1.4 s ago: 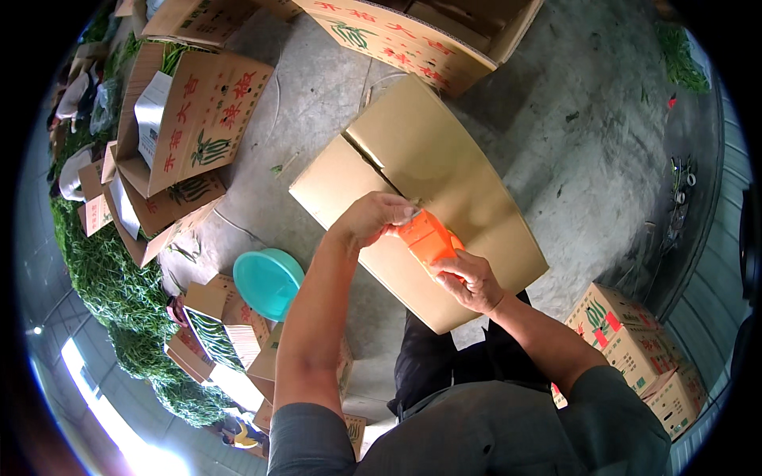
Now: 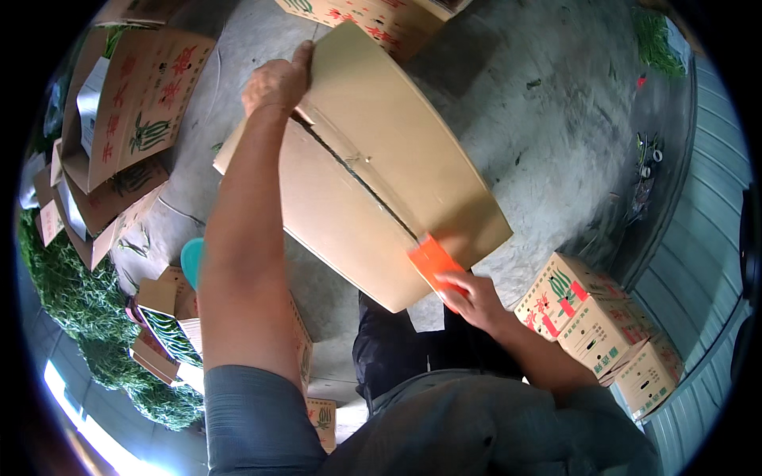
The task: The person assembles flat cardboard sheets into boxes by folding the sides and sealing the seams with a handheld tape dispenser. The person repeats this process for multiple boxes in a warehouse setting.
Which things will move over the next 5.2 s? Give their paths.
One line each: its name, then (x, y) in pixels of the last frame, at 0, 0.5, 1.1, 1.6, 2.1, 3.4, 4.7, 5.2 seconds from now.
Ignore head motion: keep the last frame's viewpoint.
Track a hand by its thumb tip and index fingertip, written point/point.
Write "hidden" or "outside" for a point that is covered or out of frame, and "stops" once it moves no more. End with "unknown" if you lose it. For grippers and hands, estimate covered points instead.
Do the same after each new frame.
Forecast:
printed brown cardboard box: (361, 170) (367, 180) (355, 168) (380, 166) (360, 171) (342, 179) (317, 196) (321, 189)
orange tape dispenser: (437, 265) (450, 276) (467, 291) (350, 219) (360, 210) (435, 75) (320, 207) (334, 181)
left hand: (304, 43)/(280, 72) (326, 73)/(289, 54) (429, 276)/(428, 264) (314, 222)/(318, 221) (296, 223)/(307, 221) (228, 248)/(247, 225) (265, 228)/(269, 225) (270, 193)/(286, 195)
right hand: (443, 291)/(441, 275) (432, 253)/(437, 242) (480, 319)/(470, 274) (370, 224)/(348, 195) (384, 214)/(364, 188) (418, 78)/(426, 56) (337, 214)/(324, 188) (350, 177)/(339, 154)

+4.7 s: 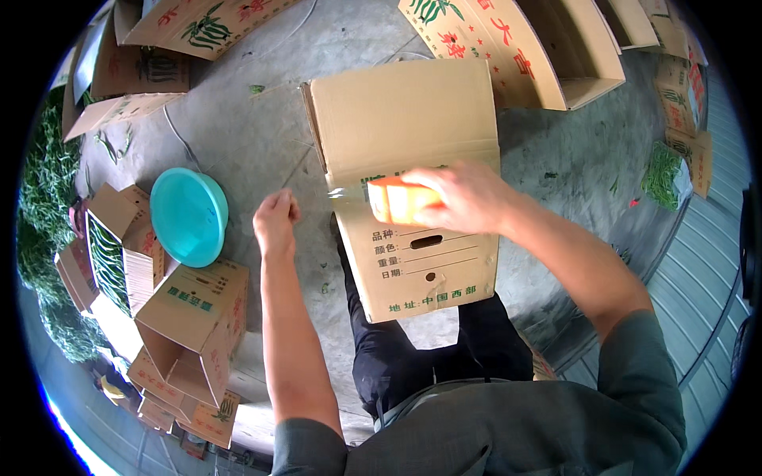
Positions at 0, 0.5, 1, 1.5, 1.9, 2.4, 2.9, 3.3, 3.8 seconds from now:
printed brown cardboard box: (407, 188) (410, 183) (411, 177) (449, 172) (439, 169) (370, 185) (361, 187) (414, 194) (408, 185)
orange tape dispenser: (405, 200) (415, 182) (472, 193) (517, 203) (537, 200) (516, 227) (460, 231) (507, 247) (475, 228)
left hand: (294, 194)/(300, 193) (327, 161)/(331, 172) (307, 163)/(314, 177) (383, 174)/(384, 171) (345, 197)/(348, 206) (285, 284)/(303, 285) (302, 263)/(305, 270) (369, 261)/(355, 256) (396, 240)/(401, 239)
right hand: (423, 214)/(415, 184) (436, 186)/(429, 161) (473, 161)/(476, 148) (510, 218)/(536, 198) (527, 212)/(554, 195) (515, 229)/(526, 209) (458, 238)/(477, 213) (507, 256)/(519, 230) (489, 254)/(476, 215)

